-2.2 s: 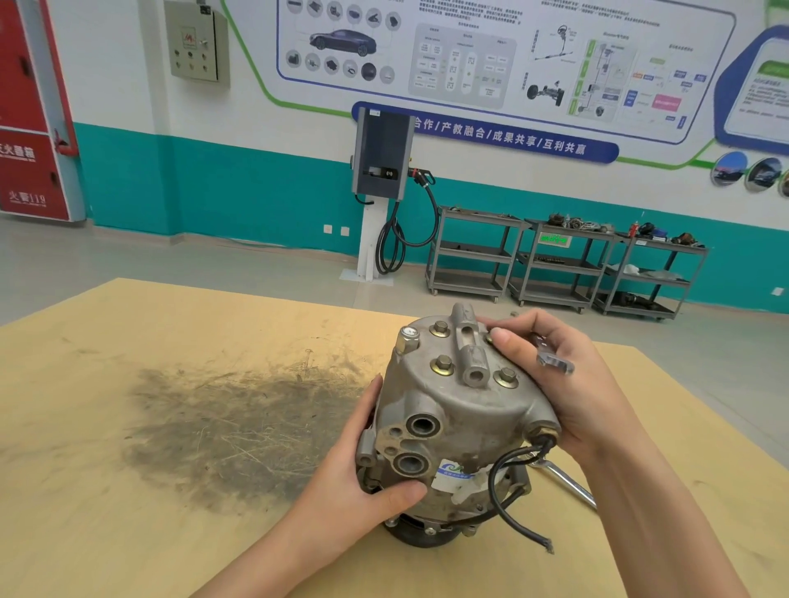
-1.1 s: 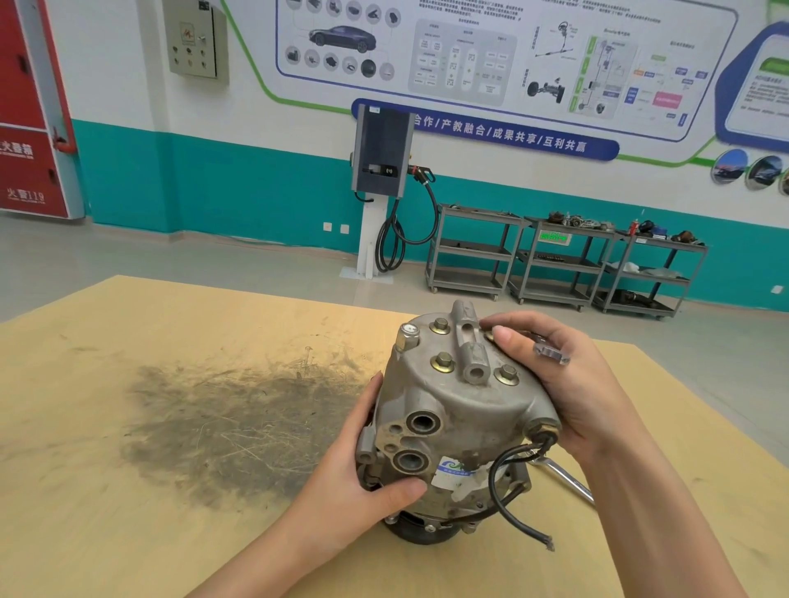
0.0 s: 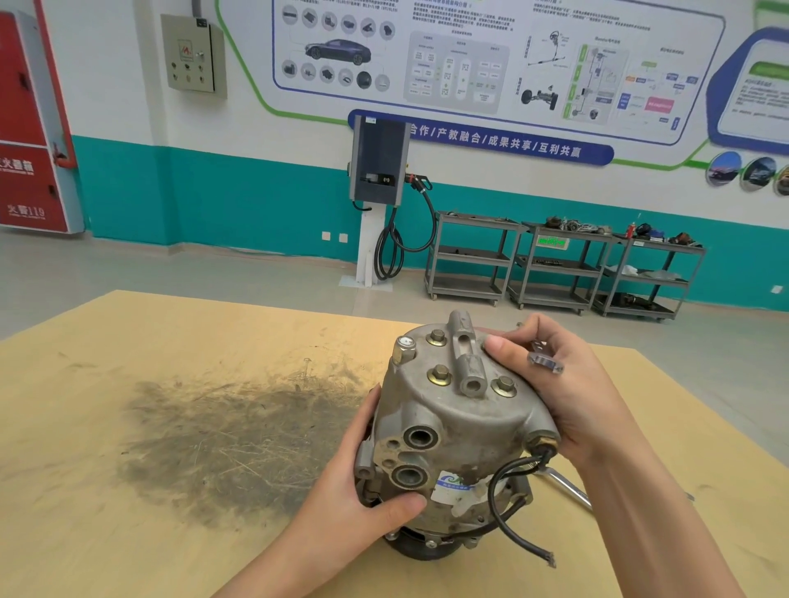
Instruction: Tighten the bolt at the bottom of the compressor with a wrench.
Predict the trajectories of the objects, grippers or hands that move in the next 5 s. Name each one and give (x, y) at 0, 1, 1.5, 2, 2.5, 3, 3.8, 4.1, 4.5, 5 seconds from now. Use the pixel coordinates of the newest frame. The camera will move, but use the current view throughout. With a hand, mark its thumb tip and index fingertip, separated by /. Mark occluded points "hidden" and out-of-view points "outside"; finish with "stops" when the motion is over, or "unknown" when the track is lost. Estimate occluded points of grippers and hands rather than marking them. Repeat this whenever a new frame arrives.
silver double open-end wrench: (540, 355) (539, 354) (533, 351) (534, 348) (534, 348) (531, 348) (611, 309) (573, 320) (558, 329) (544, 323)
right hand: (485, 345)/(503, 348) (492, 345)/(482, 339) (487, 348)/(482, 338) (492, 350)/(480, 339) (493, 351)/(480, 341) (486, 349)/(482, 343) (627, 284)/(568, 294) (591, 292)/(555, 314) (572, 297)/(547, 321) (552, 289)/(537, 314)

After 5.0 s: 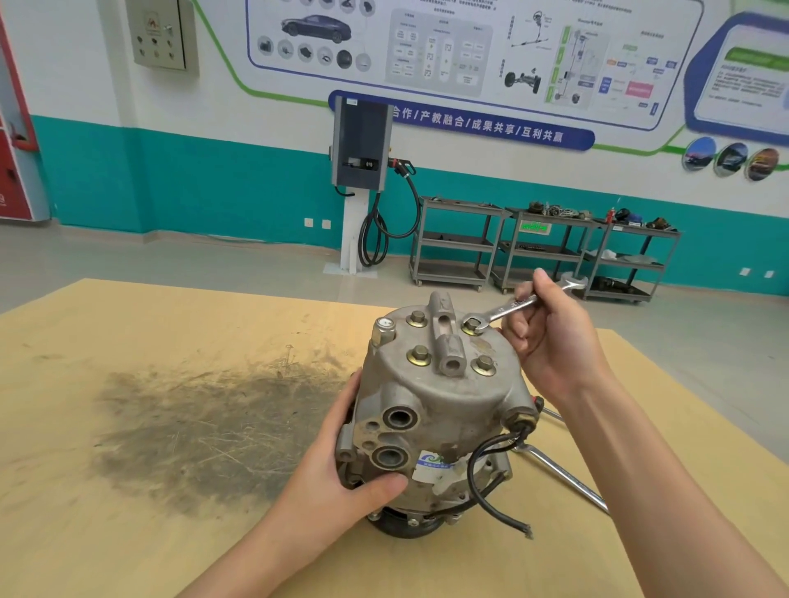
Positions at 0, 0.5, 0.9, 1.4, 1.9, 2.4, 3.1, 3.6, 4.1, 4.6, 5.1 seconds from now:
silver double open-end wrench: (524, 303) (518, 305) (510, 301) (522, 306) (521, 305) (514, 301) (522, 305) (519, 308) (528, 299) (575, 326) (557, 343)
right hand: (532, 270)/(517, 295) (522, 278)/(506, 297) (512, 273)/(502, 294) (527, 278)/(512, 297) (524, 276)/(511, 297) (510, 272)/(501, 294) (519, 277)/(508, 299) (518, 281)/(507, 300) (531, 270)/(519, 289) (573, 294)/(558, 320) (553, 317)/(533, 335)

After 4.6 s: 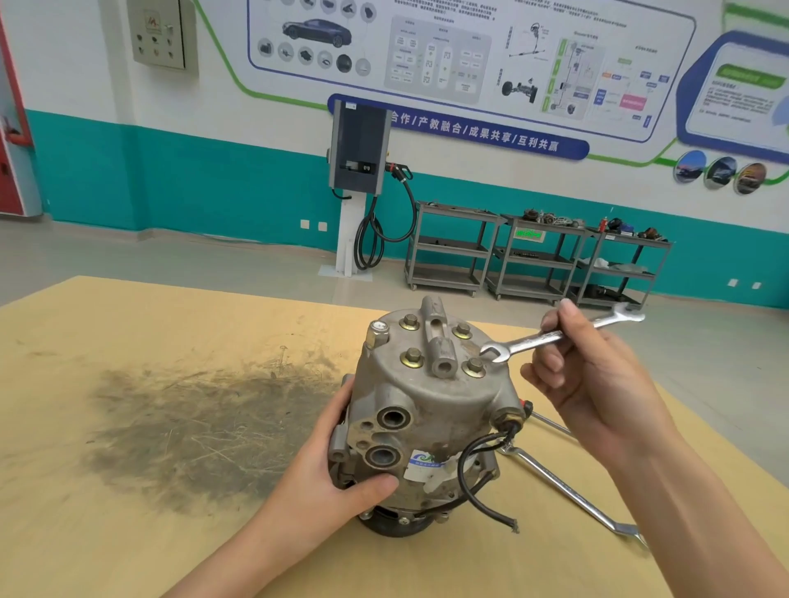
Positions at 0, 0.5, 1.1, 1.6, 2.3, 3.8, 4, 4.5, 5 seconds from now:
silver double open-end wrench: (561, 333) (543, 348) (533, 348) (517, 336) (539, 354) (561, 330) (547, 337) (522, 333) (545, 345)
right hand: (560, 302)/(545, 326) (540, 324)/(521, 340) (527, 328)/(510, 340) (508, 314)/(496, 332) (537, 336)/(514, 350) (564, 304)/(542, 324) (547, 316)/(524, 332) (515, 307)/(501, 328) (542, 325)/(516, 341)

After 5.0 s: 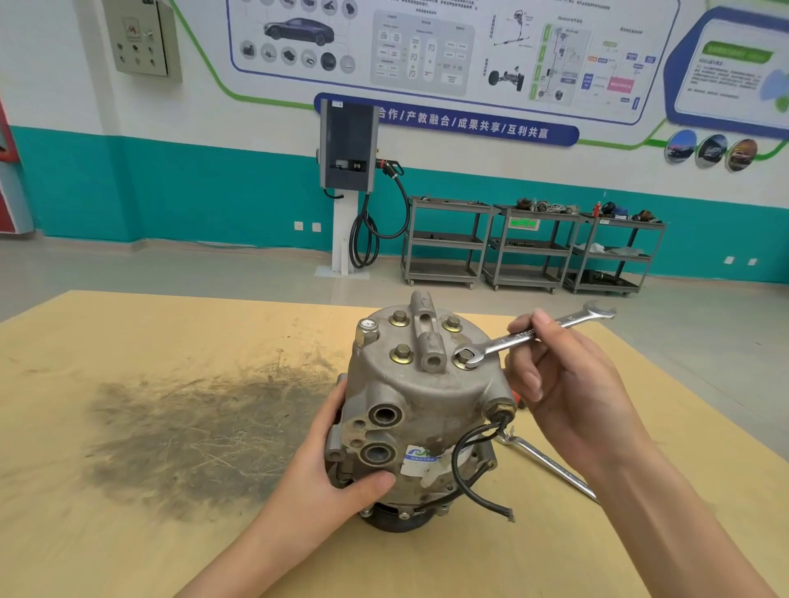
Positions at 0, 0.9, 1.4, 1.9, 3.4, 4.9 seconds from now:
silver double open-end wrench: (535, 333) (525, 332) (524, 334) (531, 339) (526, 479) (476, 508)
left hand: (397, 482)/(355, 384) (396, 489)/(355, 389) (396, 482)/(356, 391) (393, 484)/(354, 392) (391, 480)/(352, 397) (387, 475)/(346, 399)
right hand: (531, 314)/(505, 331) (517, 308)/(496, 327) (517, 310)/(496, 329) (525, 318)/(502, 335) (494, 468)/(477, 464) (476, 484)/(456, 458)

